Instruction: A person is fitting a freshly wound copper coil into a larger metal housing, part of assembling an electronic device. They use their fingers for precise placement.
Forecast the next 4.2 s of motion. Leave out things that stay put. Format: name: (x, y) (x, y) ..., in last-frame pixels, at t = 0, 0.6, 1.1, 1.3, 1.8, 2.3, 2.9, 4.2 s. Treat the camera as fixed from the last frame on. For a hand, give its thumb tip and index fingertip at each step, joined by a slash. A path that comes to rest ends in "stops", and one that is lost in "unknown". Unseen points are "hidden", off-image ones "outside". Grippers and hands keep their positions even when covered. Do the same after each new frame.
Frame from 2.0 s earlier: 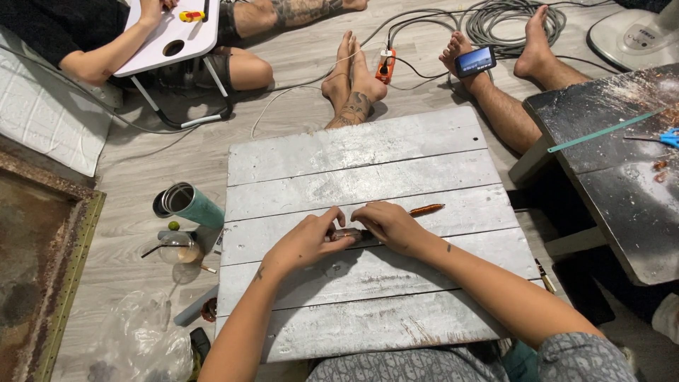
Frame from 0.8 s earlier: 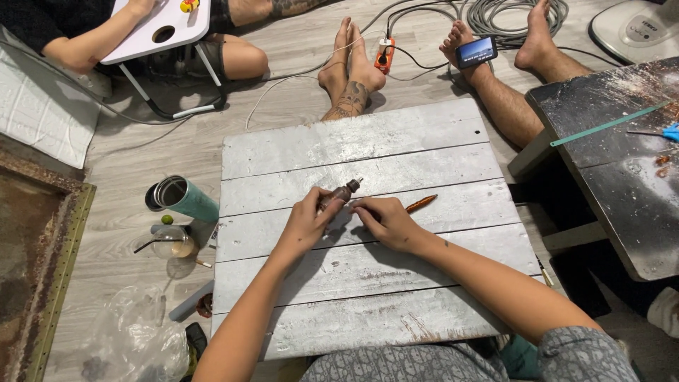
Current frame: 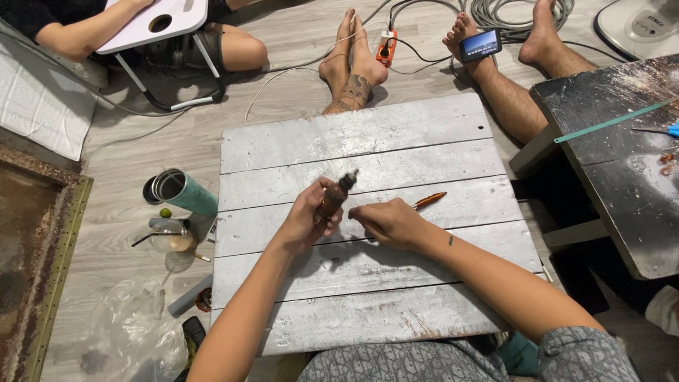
small brown bottle with black nozzle cap and copper wire winding: (334, 197) (342, 222) (346, 199) (343, 216) (345, 231) (344, 201) (360, 249) (325, 181)
orange and silver pen: (425, 202) (425, 202) (425, 202) (425, 202) (425, 202) (425, 202) (425, 202) (363, 211)
left hand: (325, 189)/(338, 194) (358, 224)/(354, 222) (340, 196)/(337, 192) (336, 210)/(339, 206) (361, 237)/(357, 230) (337, 196)/(337, 190) (359, 248)/(350, 235) (320, 181)/(327, 182)
right hand: (360, 219)/(356, 219) (367, 216)/(360, 217) (363, 217)/(359, 219) (366, 219)/(367, 222) (369, 225)/(369, 225) (364, 225)/(364, 225) (364, 225)/(359, 219) (364, 224)/(364, 207)

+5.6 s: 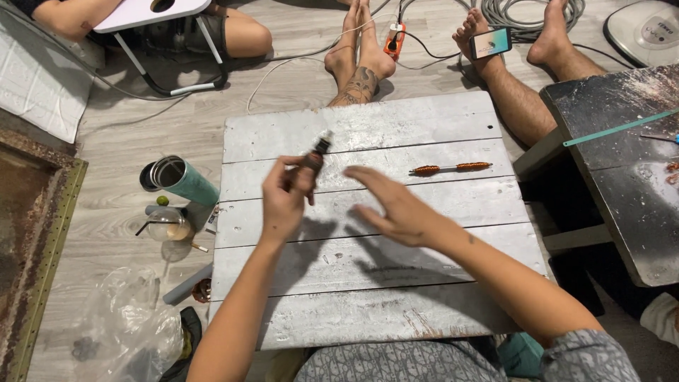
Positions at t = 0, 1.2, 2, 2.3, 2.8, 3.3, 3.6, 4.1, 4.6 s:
small brown bottle with black nozzle cap and copper wire winding: (310, 164) (352, 220) (320, 178) (331, 212) (329, 197) (339, 238) (325, 208) (343, 229) (328, 182)
left hand: (310, 167)/(309, 166) (346, 226)/(343, 208) (317, 174)/(312, 177) (329, 212)/(327, 205) (329, 194)/(320, 193) (339, 234)/(336, 227) (330, 202)/(324, 201) (338, 231)/(335, 224) (325, 182)/(320, 182)
right hand: (355, 205)/(341, 173) (353, 196)/(347, 193) (337, 195)/(334, 195) (341, 209)/(340, 202) (342, 205)/(338, 202) (345, 200)/(339, 204) (345, 207)/(344, 211) (353, 210)/(347, 213) (339, 205)/(336, 211)

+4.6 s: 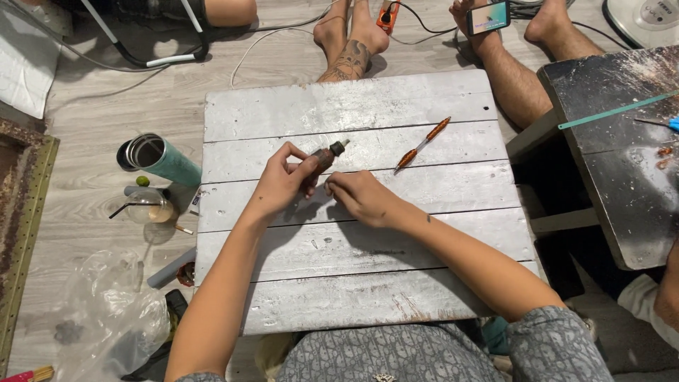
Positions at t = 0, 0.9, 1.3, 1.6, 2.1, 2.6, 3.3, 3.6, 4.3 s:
small brown bottle with black nozzle cap and copper wire winding: (320, 161) (323, 165) (341, 212) (324, 192) (322, 165) (331, 199) (327, 167) (345, 208) (328, 170)
left hand: (317, 160)/(311, 161) (320, 162)/(313, 163) (335, 212)/(330, 204) (333, 193)/(322, 188) (318, 161)/(314, 161) (335, 201)/(326, 197) (323, 163)/(319, 164) (341, 209)/(335, 202) (326, 166)/(319, 168)
right hand: (331, 186)/(328, 192) (336, 190)/(334, 195) (348, 183)/(344, 189) (345, 189)/(345, 190) (338, 184)/(338, 193) (348, 188)/(351, 191) (339, 184)/(339, 192) (353, 191)/(345, 192) (338, 186)/(341, 193)

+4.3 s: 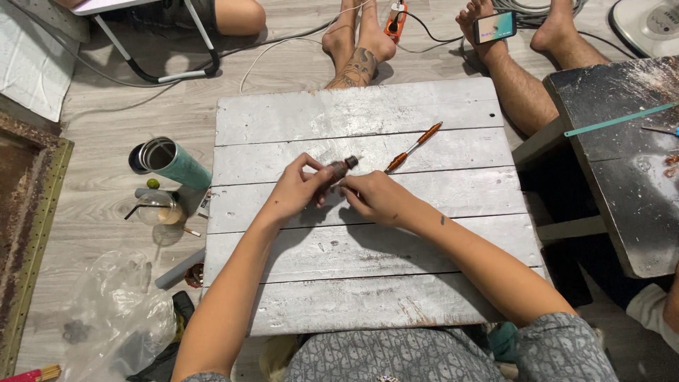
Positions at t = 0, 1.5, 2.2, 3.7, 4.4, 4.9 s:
small brown bottle with black nozzle cap and copper wire winding: (333, 174) (341, 199) (334, 175) (329, 171) (344, 207) (329, 171)
left hand: (331, 170)/(324, 172) (336, 188)/(333, 198) (331, 163)/(327, 175) (318, 156)/(327, 169) (345, 203)/(337, 204) (326, 168)/(322, 170)

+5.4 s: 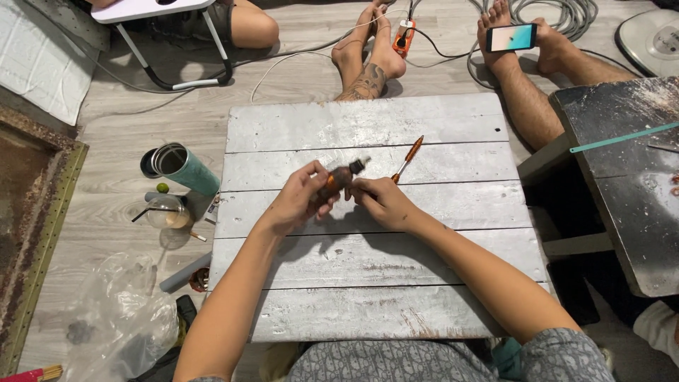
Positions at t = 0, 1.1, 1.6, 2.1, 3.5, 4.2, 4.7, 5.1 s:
small brown bottle with black nozzle cap and copper wire winding: (336, 181) (333, 180) (349, 215) (345, 203) (342, 214) (336, 175) (321, 162) (314, 156)
left hand: (330, 172)/(333, 179) (324, 169)/(328, 178) (348, 209)/(343, 213) (336, 196)/(339, 201) (347, 216)/(341, 208) (337, 177)/(336, 159) (328, 167)/(320, 145) (315, 161)/(310, 147)
right hand: (357, 190)/(352, 195) (351, 198)/(347, 202) (356, 189)/(352, 195) (353, 205)/(354, 213) (361, 207)/(360, 209) outside (336, 181)/(347, 121) (332, 176)/(331, 188)

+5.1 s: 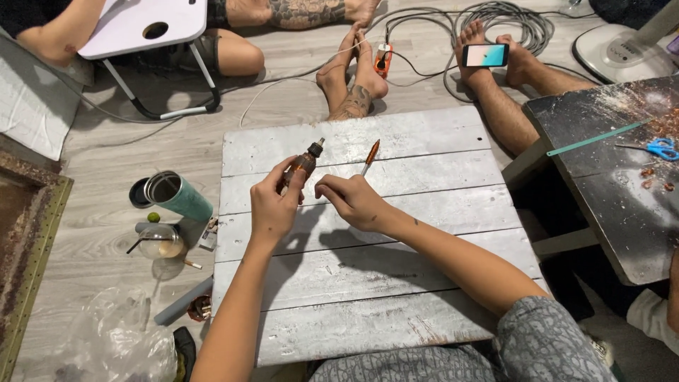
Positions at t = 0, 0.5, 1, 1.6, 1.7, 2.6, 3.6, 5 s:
small brown bottle with black nozzle cap and copper wire winding: (301, 168) (324, 189) (348, 223) (322, 186) (318, 184) (320, 197) (330, 222) (325, 226)
left hand: (302, 172)/(297, 160) (315, 181)/(314, 183) (347, 221)/(338, 220) (317, 177)/(323, 198) (313, 173)/(321, 195) (313, 184)/(312, 192) (334, 216)/(332, 229) (338, 237)/(336, 226)
right hand: (320, 186)/(319, 198) (332, 191)/(338, 205) (344, 206)/(348, 211) (328, 191)/(324, 187) (325, 195)/(321, 191) (322, 209)/(325, 206) (331, 208)/(331, 218) (325, 219)/(336, 215)

